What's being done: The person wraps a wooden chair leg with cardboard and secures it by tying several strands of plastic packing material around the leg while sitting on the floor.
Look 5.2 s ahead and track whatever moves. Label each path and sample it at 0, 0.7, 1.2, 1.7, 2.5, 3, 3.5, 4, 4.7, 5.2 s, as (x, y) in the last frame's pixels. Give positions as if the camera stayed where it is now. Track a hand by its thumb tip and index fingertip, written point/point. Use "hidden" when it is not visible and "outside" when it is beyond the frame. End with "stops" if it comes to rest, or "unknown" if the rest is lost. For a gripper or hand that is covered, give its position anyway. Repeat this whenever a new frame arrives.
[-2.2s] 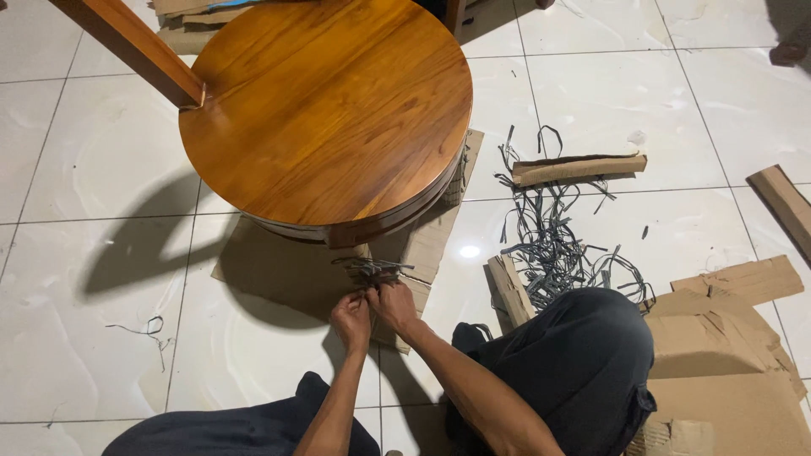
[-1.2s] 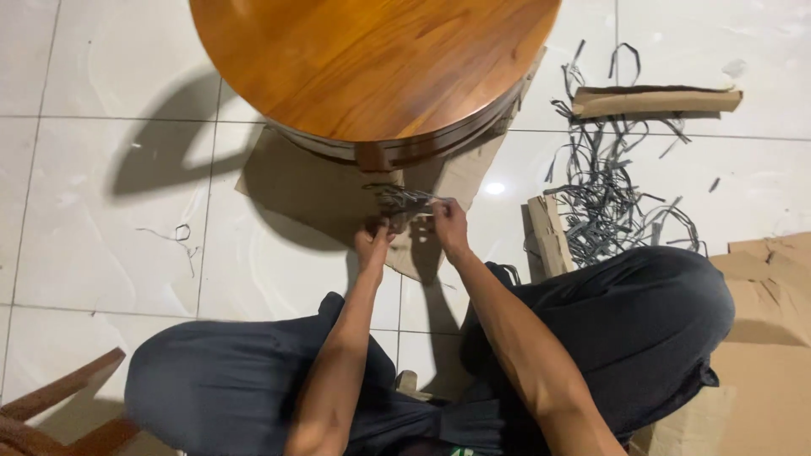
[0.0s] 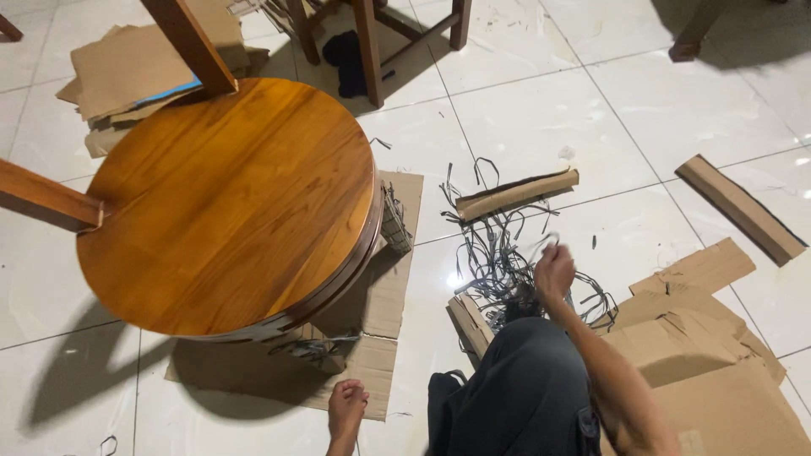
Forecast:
dark plastic tying strand: (547, 241) (350, 356) (360, 357) (381, 321) (341, 358) (340, 387) (331, 377) (335, 376) (339, 382) (337, 383)
left hand: (360, 389)/(361, 385) (361, 371)/(373, 375) (343, 378)/(345, 382) (302, 352)/(299, 343) (322, 372)/(317, 367) (329, 379)/(337, 379) (332, 379)/(335, 384) (339, 388)/(342, 393) (333, 369)/(335, 357) (334, 366)/(338, 361)
right hand: (549, 244)/(540, 255) (353, 385)/(376, 382) (373, 334)/(375, 339) (396, 322)/(392, 323) (359, 346)/(355, 342) (347, 384)/(347, 385) (339, 377)/(334, 375) (328, 368)/(333, 375) (335, 372)/(332, 386) (335, 376)/(332, 389)

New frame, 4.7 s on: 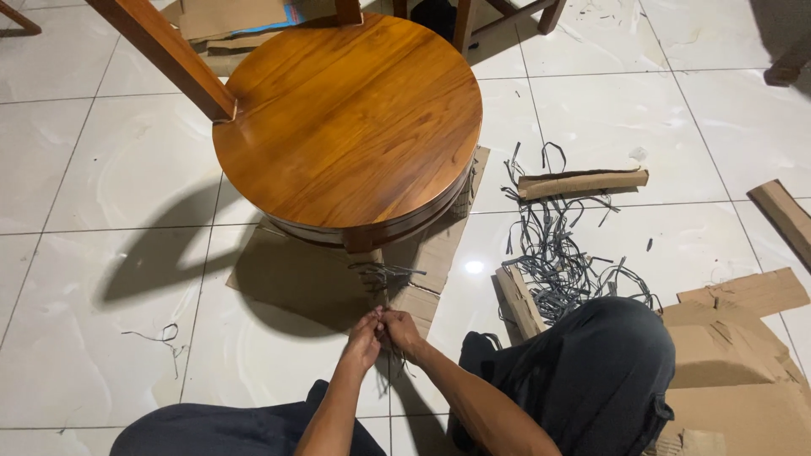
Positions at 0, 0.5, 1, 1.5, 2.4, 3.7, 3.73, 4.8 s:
dark plastic tying strand: (384, 327) (384, 326) (383, 323) (383, 329) (379, 327) (378, 346) (377, 344) hidden
left hand: (379, 315)/(382, 305) (382, 311)/(386, 308) (377, 307)/(379, 309) (379, 313)/(378, 314) (373, 306)/(374, 311) (355, 340)/(348, 329) (355, 338)/(351, 333) (341, 296)/(346, 302)
right hand: (384, 316)/(379, 327) (383, 319)/(379, 330) (385, 319)/(381, 330) (384, 329)/(380, 337) (393, 325)/(388, 333) (395, 319)/(397, 313) (388, 320)/(389, 317) (422, 284)/(420, 291)

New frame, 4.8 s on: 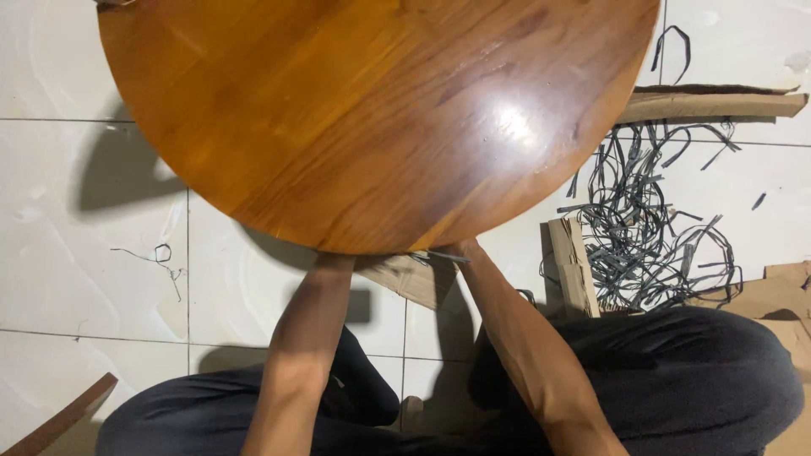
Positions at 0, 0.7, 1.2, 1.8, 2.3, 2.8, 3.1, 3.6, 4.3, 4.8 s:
dark plastic tying strand: hidden (389, 239) (382, 272) (379, 272) (382, 266) (388, 262) (386, 254) (391, 244) (391, 254) (397, 238)
left hand: (346, 198)/(354, 202) (362, 238)/(345, 239) (378, 267)/(375, 269) (373, 270)/(373, 270) (370, 275)/(377, 271) (356, 280)/(350, 272) (378, 260)/(383, 244) (386, 237)/(386, 250) (373, 230)/(376, 234) (343, 236)/(353, 233)
right hand: (449, 192)/(446, 203) (429, 230)/(426, 233) (379, 273)/(375, 265) (377, 281)/(379, 278) (379, 266)/(388, 273) (388, 267)/(392, 270) (391, 272)/(389, 270) (397, 258)/(395, 260) (402, 265)/(399, 264) (431, 217)/(429, 220)

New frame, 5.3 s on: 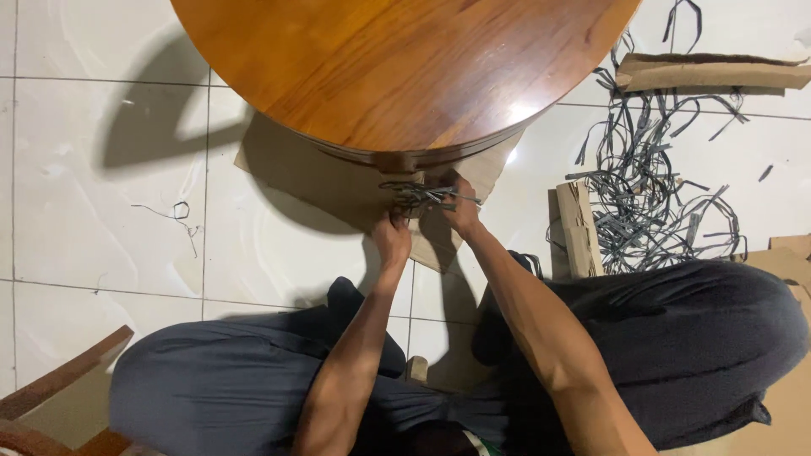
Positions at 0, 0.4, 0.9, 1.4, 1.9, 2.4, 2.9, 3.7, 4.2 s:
right hand: (446, 191)/(442, 182) (444, 186)/(447, 191) (423, 198)/(431, 213) (423, 202)/(423, 206) (418, 208)/(419, 213) (431, 211)/(449, 192) (421, 217)/(427, 211) (425, 204)/(421, 206) (417, 208)/(421, 205)

